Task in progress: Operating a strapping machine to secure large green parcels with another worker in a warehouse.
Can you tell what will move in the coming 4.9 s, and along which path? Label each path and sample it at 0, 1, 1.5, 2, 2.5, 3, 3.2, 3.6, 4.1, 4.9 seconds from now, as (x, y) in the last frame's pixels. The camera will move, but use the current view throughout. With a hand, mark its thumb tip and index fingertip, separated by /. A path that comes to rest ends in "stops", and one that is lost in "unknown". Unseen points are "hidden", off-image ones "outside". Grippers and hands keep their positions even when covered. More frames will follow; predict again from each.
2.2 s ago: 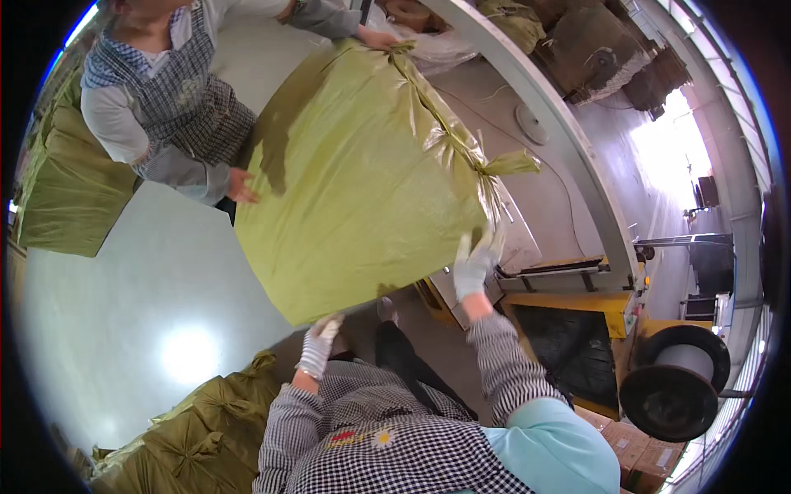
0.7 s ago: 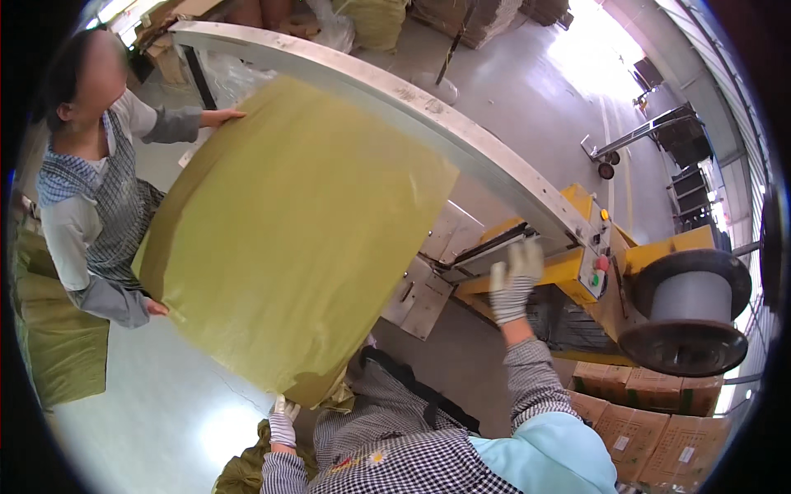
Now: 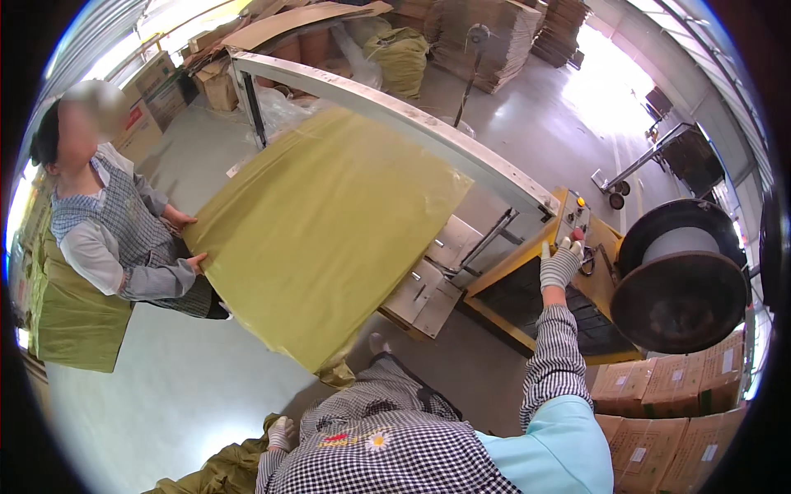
large green wrapped parcel: (328, 235) (328, 235) (328, 235) (336, 233) (329, 237) (366, 202) (371, 197) (361, 197) stops
left hand: (284, 416)/(289, 417) (293, 399)/(297, 401) (280, 339)/(278, 339) (265, 334)/(276, 334) (260, 335)/(267, 337) (325, 266)/(334, 267) (338, 258)/(340, 259) (289, 343)/(295, 343) (280, 380)/(286, 377) (286, 368)/(287, 367)
right hand: (549, 245)/(569, 239) (556, 249)/(583, 238) (551, 256)/(577, 245) (554, 255)/(571, 242) (546, 254)/(566, 245) (549, 255)/(569, 247) (550, 259)/(571, 250) (548, 258)/(566, 255) (554, 257)/(571, 252) (429, 230)/(438, 221)

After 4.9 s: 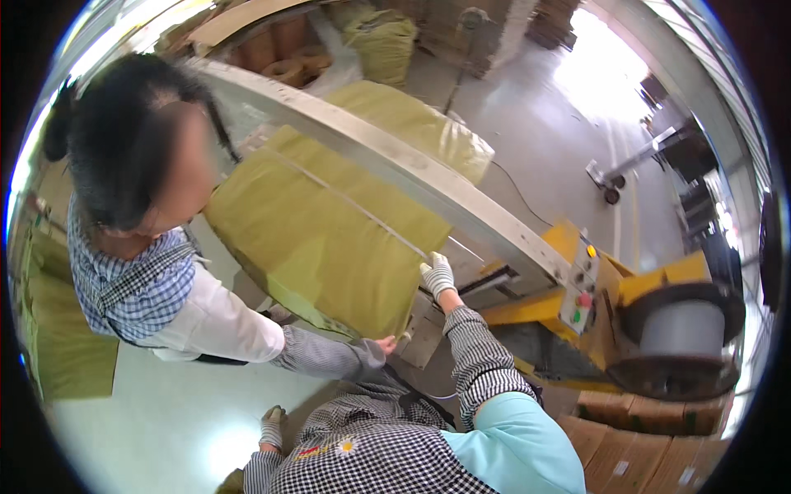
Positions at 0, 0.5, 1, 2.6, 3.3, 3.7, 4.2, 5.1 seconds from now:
large green wrapped parcel: (346, 216) (345, 204) (365, 201) (221, 247) (150, 348) (171, 432) stops
left hand: (280, 408)/(281, 406) (313, 419)/(311, 418) (322, 456)/(322, 455) (281, 318)/(272, 326) (203, 422)/(200, 431) (207, 442)/(207, 455) (215, 422)/(218, 423) (187, 446)/(191, 444)
right hand: (422, 265)/(432, 253) (415, 242)/(427, 232) (418, 242)/(425, 239) (331, 292)/(328, 295) (265, 383)/(267, 380) (251, 431)/(251, 428) (247, 329)/(253, 328) (105, 347)/(98, 341)

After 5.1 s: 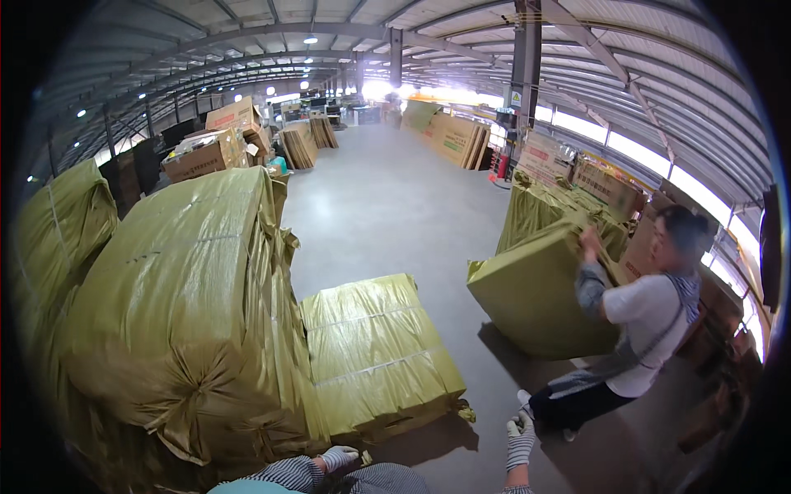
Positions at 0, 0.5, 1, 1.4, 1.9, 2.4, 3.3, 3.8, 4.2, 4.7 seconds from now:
large green wrapped parcel: (544, 294) (544, 294) outside outside hidden hidden outside outside stops
left hand: (359, 453)/(359, 453) (358, 461)/(361, 458) outside outside outside outside outside outside outside outside
right hand: (510, 424)/(520, 413) (579, 480)/(591, 475) outside unknown

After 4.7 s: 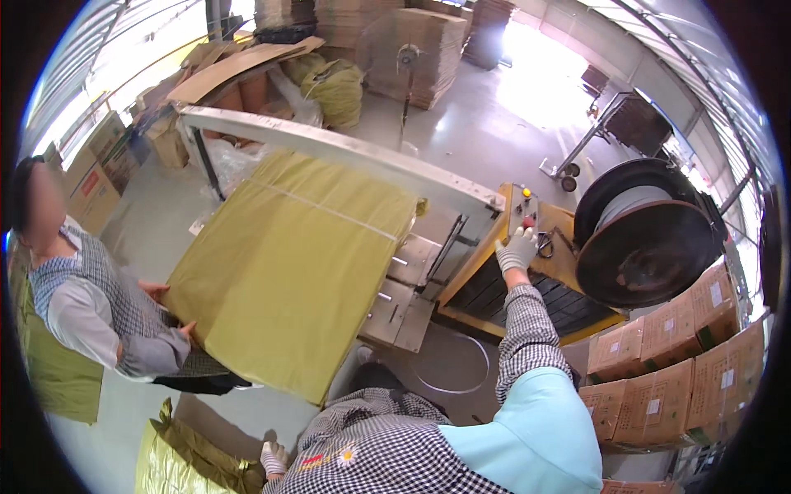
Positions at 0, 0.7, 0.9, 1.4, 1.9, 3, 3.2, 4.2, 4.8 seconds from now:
large green wrapped parcel: (294, 266) (294, 266) (294, 266) (294, 266) (294, 266) (294, 266) (294, 266) (294, 266) (330, 236)
left hand: (277, 443)/(279, 434) (272, 363)/(280, 362) (282, 348)/(290, 347) (292, 324)/(301, 325) (306, 302)/(315, 305) (299, 427)/(304, 428) (312, 436)/(315, 443) (309, 396)/(311, 397) (312, 419)/(309, 416)
right hand: (501, 241)/(524, 228) (508, 244)/(529, 231) (516, 247)/(536, 236) (511, 245)/(529, 231) (514, 245)/(531, 232) (513, 243)/(530, 234) (527, 251)/(544, 241) (441, 267)/(449, 250) (394, 240)/(398, 235)

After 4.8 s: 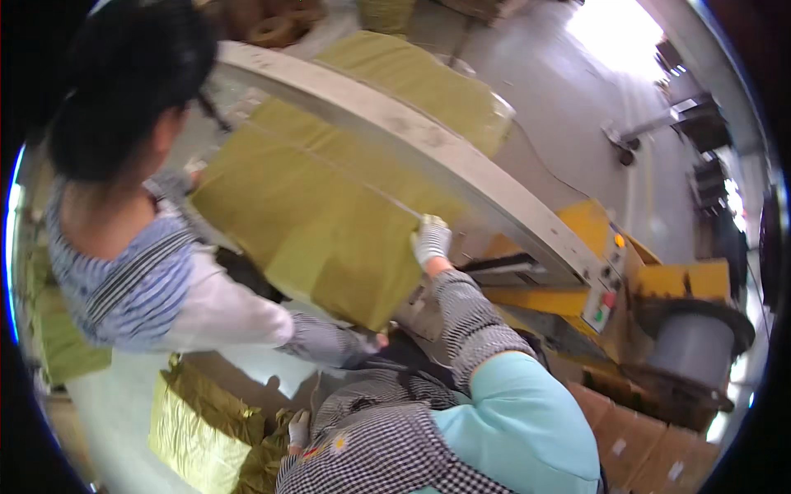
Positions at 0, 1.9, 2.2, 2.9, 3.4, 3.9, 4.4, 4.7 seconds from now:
large green wrapped parcel: (340, 191) (264, 201) (230, 227) (209, 272) (180, 371) (185, 422) (181, 410) (174, 393)
left hand: (309, 416)/(306, 411) (334, 350)/(334, 343) (370, 316)/(357, 308) (288, 347)/(291, 345) (273, 420)/(275, 415) (228, 433)/(230, 428) (241, 372)/(251, 375) (270, 305)/(279, 307)
right hand: (418, 231)/(425, 225) (444, 195)/(452, 199) (362, 257)/(363, 260) (269, 194)/(270, 186) (221, 281)/(223, 285) (224, 340)/(224, 337) (369, 293)/(370, 292) (430, 265)/(437, 267)

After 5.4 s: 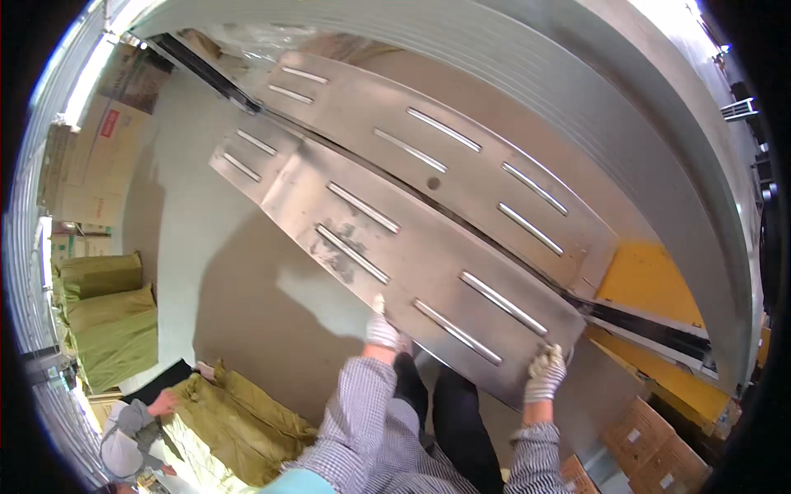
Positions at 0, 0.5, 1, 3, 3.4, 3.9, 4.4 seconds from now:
steel cover plate with rollers: (414, 272) (343, 255) (344, 249) (392, 263) stops
white plastic strapping band: (526, 412) (526, 412) (526, 412) (494, 306) (502, 301) (513, 279) (523, 267)
left hand: (377, 294)/(394, 288) (300, 269)/(313, 267) (301, 269)/(314, 266) (483, 274)/(481, 271) (490, 276)/(488, 268) (474, 282)/(463, 276) (484, 287)/(478, 275)
right hand: (558, 344)/(548, 347) (476, 315)/(466, 321) (443, 288)/(440, 285) (518, 313)/(513, 308) (516, 299)/(513, 295) (528, 292)/(526, 287) (528, 284)/(524, 279)

